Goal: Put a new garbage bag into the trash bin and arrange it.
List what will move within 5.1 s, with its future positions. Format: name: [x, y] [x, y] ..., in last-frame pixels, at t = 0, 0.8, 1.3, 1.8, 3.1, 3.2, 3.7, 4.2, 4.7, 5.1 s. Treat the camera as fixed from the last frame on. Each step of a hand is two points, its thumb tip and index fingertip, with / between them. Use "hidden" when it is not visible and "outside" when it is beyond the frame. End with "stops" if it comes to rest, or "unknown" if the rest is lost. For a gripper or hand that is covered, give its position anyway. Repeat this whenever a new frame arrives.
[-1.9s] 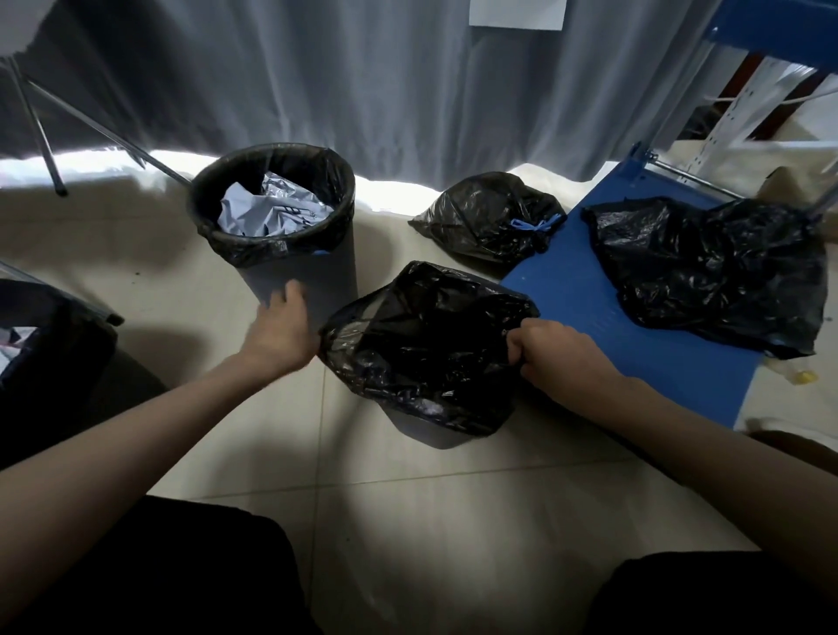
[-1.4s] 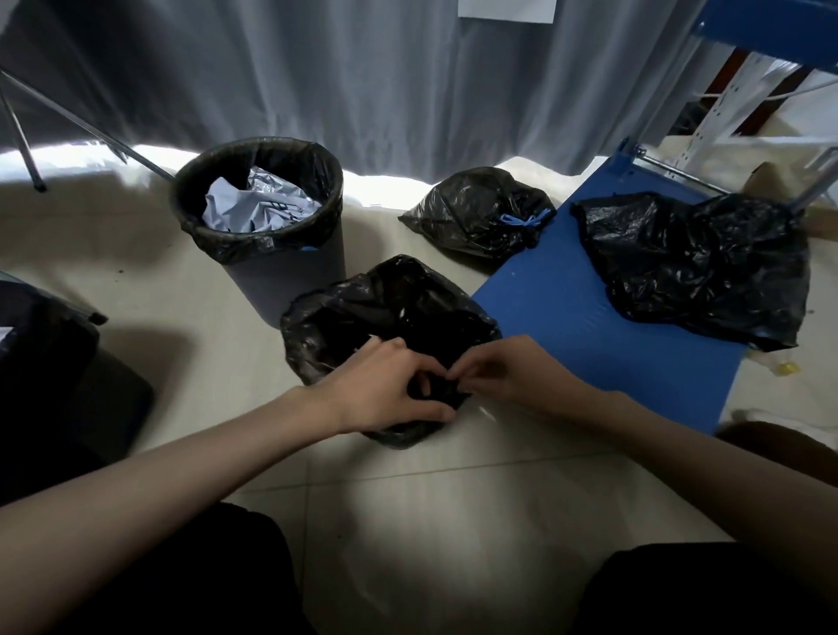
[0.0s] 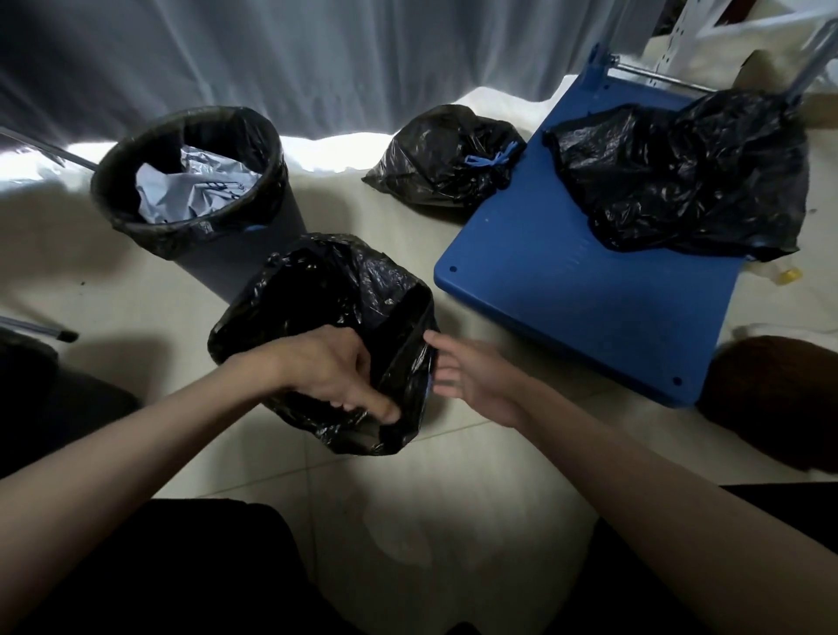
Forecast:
small square trash bin: [335, 354] [333, 351] [335, 343] [337, 344] [336, 340] [332, 343] [336, 340] [336, 336] [344, 341] [340, 345]
left hand: [395, 414]/[357, 398] [392, 377]/[389, 366] [387, 395]/[381, 360] [377, 384]/[384, 384] [360, 380]/[350, 367] [346, 396]/[339, 370] [391, 364]/[388, 360] [408, 390]/[373, 352] [369, 399]/[364, 383] [386, 385]/[382, 376]
right hand: [422, 337]/[413, 348] [445, 316]/[433, 317] [431, 339]/[421, 351] [457, 332]/[450, 347] [462, 345]/[458, 354] [446, 327]/[440, 343] [442, 331]/[428, 329] [420, 345]/[411, 356] [445, 325]/[447, 327] [436, 318]/[426, 322]

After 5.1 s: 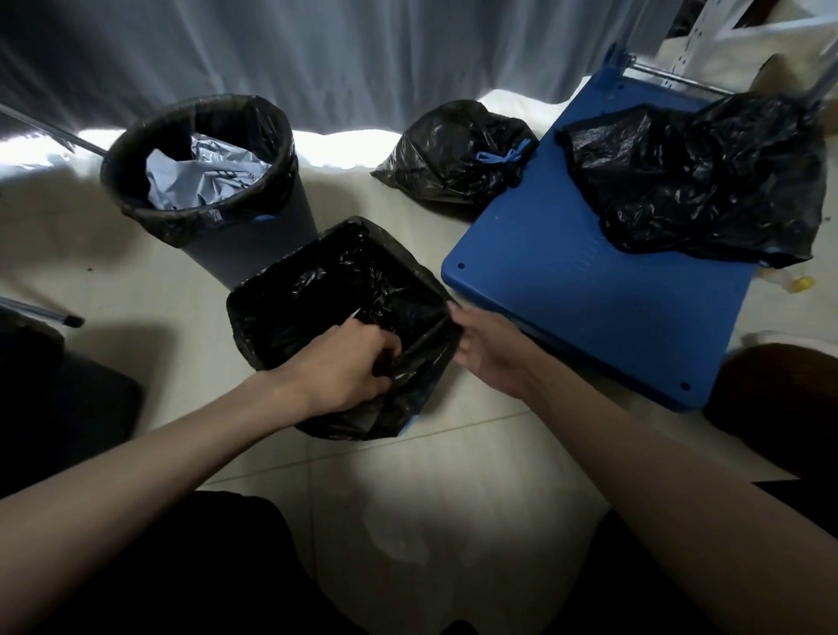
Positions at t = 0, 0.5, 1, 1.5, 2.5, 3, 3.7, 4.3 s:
small square trash bin: [346, 338] [351, 347] [354, 348] [354, 348] [361, 362] [365, 354] [358, 325] [357, 238]
new black garbage bag: [344, 323] [348, 339] [353, 339] [349, 338] [355, 352] [357, 345] [346, 313] [348, 214]
left hand: [391, 380]/[388, 371] [359, 355]/[351, 357] [339, 381]/[339, 334] [342, 365]/[346, 353] [341, 465]/[353, 430] [371, 445]/[363, 384] [307, 359]/[328, 356] [313, 246]/[326, 242]
right hand: [443, 314]/[432, 318] [350, 306]/[351, 318] [369, 348]/[365, 324] [358, 360]/[386, 346] [410, 358]/[432, 342] [439, 297]/[434, 281] [432, 302]/[431, 271] [404, 300]/[406, 238]

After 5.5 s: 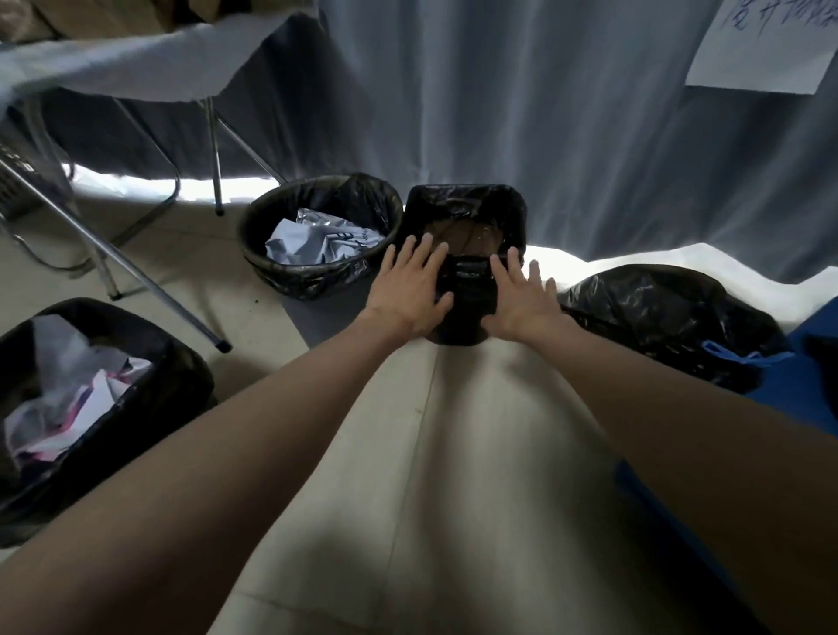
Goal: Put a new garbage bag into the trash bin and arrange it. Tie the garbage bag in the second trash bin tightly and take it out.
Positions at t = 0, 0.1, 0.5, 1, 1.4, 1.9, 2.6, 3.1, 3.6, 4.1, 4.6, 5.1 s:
round gray trash bin: [327, 264] [327, 274] [331, 295] [331, 450] [431, 544] [616, 571] [609, 582] stops
black drawstring bag with crumpled packaging: [321, 236] [318, 236] [321, 249] [322, 401] [431, 506] [636, 558] [649, 573] [652, 582] [644, 580] [621, 557] [631, 553] [610, 542]
left hand: [448, 293]/[441, 243] [411, 267]/[410, 228] [330, 289]/[338, 283] [424, 474]/[409, 436] outside/[560, 574] outside outside outside outside outside outside [631, 429]/[702, 366]
right hand: [482, 320]/[496, 254] [466, 316]/[483, 258] [421, 342]/[426, 331] [410, 422]/[426, 425] [555, 509]/[587, 504] outside outside outside outside [778, 524]/[795, 569] [798, 444]/[769, 453] [687, 446]/[697, 476]

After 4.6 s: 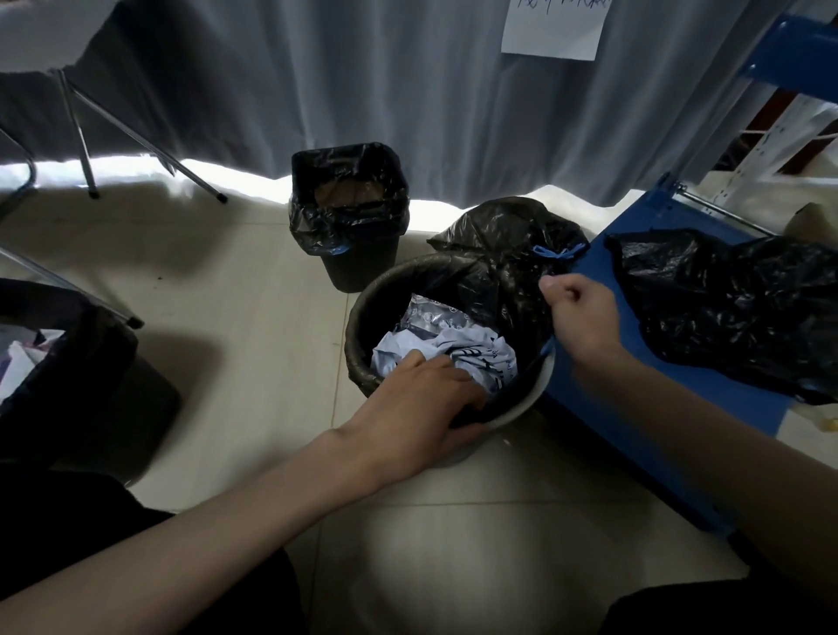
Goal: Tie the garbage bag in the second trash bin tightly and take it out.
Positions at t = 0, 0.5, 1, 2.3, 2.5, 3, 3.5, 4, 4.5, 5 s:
left hand: [490, 422]/[471, 417] [462, 291]/[496, 242] [490, 312]/[458, 286] [378, 258]/[364, 230] [441, 370]/[412, 350] [423, 447]/[416, 421] [350, 333]/[370, 329] [372, 318]/[354, 319] [330, 265]/[317, 275] [459, 294]/[460, 264]
right hand: [546, 277]/[537, 288] [487, 289]/[500, 310] [561, 316]/[543, 314] [548, 306]/[556, 278] [498, 339]/[490, 327] [481, 395]/[500, 397] [519, 393]/[539, 390] [519, 329]/[553, 351] [582, 282]/[572, 281] [564, 292]/[560, 294]

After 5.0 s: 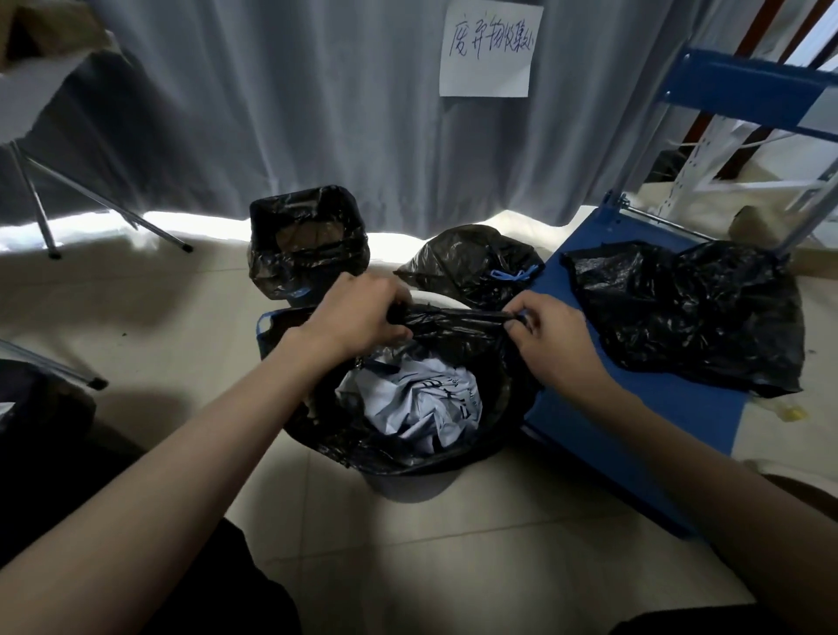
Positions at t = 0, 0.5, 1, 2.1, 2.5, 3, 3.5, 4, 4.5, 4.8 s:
black drawstring bag with crumpled packaging: [406, 389] [394, 373] [379, 370] [403, 375] [407, 382] [410, 377] [397, 373] [400, 377] stops
left hand: [412, 329]/[411, 299] [410, 270]/[406, 254] [481, 366]/[471, 369] [427, 227]/[422, 240] [477, 351]/[443, 324] [442, 321]/[420, 320] [316, 303]/[315, 304] [328, 299]/[328, 305] [330, 243]/[332, 251] [360, 289]/[318, 276]
right hand: [510, 318]/[505, 321] [524, 341]/[525, 336] [517, 334]/[505, 324] [461, 330]/[458, 304] [457, 323]/[462, 324] [469, 306]/[467, 295] [350, 317]/[368, 339] [355, 312]/[353, 310] [349, 310]/[343, 290] [358, 296]/[362, 296]

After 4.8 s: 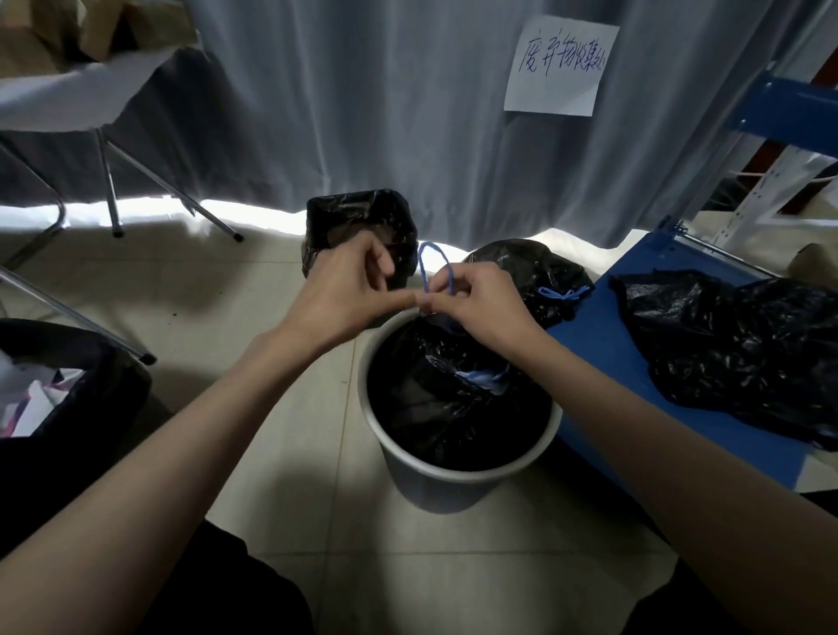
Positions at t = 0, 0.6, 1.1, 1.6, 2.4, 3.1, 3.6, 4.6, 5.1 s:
left hand: [430, 296]/[389, 279] [413, 381]/[392, 376] [438, 306]/[422, 317] [434, 285]/[428, 294] [441, 288]/[441, 291] [414, 383]/[412, 380] [463, 332]/[450, 341] [452, 291]/[450, 290] [486, 284]/[490, 270]
right hand: [423, 302]/[427, 303] [449, 269]/[446, 273] [434, 286]/[420, 264] [458, 328]/[461, 331] [416, 345]/[417, 341] [451, 297]/[445, 306] [454, 294]/[458, 298] [525, 251]/[513, 253] [450, 308]/[440, 307]

